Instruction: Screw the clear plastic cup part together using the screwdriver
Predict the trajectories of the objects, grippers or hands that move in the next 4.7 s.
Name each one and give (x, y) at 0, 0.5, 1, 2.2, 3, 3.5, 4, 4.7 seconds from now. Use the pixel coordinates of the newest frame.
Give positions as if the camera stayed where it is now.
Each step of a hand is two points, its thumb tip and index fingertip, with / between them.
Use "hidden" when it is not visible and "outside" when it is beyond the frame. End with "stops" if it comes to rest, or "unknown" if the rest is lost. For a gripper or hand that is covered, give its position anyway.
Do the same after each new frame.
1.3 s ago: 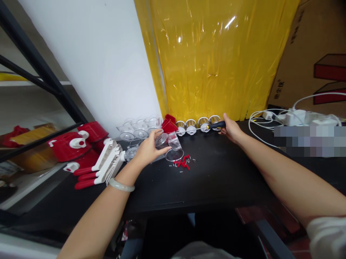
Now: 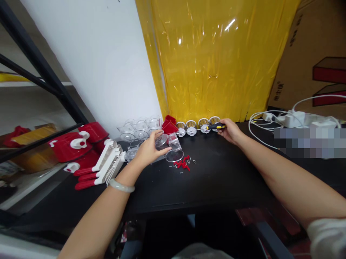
left hand: (170, 149)/(162, 132) (169, 149)/(162, 132) (169, 148)/(171, 134) (175, 152)/(178, 144) stops

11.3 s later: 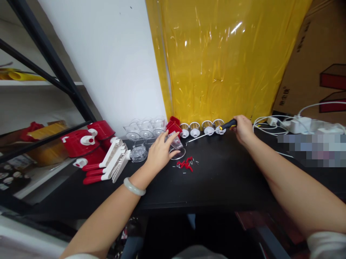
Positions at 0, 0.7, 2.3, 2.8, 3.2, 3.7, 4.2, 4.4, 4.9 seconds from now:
left hand: (177, 151)/(177, 133) (181, 154)/(175, 132) (182, 153)/(181, 152) stops
right hand: (233, 117)/(235, 120) (228, 119)/(229, 122) (227, 121)/(227, 122) (226, 118)/(228, 122) (227, 118)/(229, 122) (228, 120)/(228, 122) stops

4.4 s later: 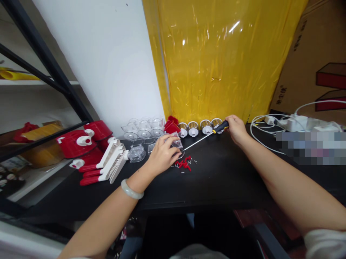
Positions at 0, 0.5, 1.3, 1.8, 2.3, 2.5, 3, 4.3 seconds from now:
left hand: (180, 153)/(178, 153) (181, 154)/(179, 154) (180, 159)/(181, 158) (182, 158)/(184, 153) (173, 147)/(168, 131) (174, 148)/(169, 133) (174, 148)/(165, 136) (174, 148)/(165, 138)

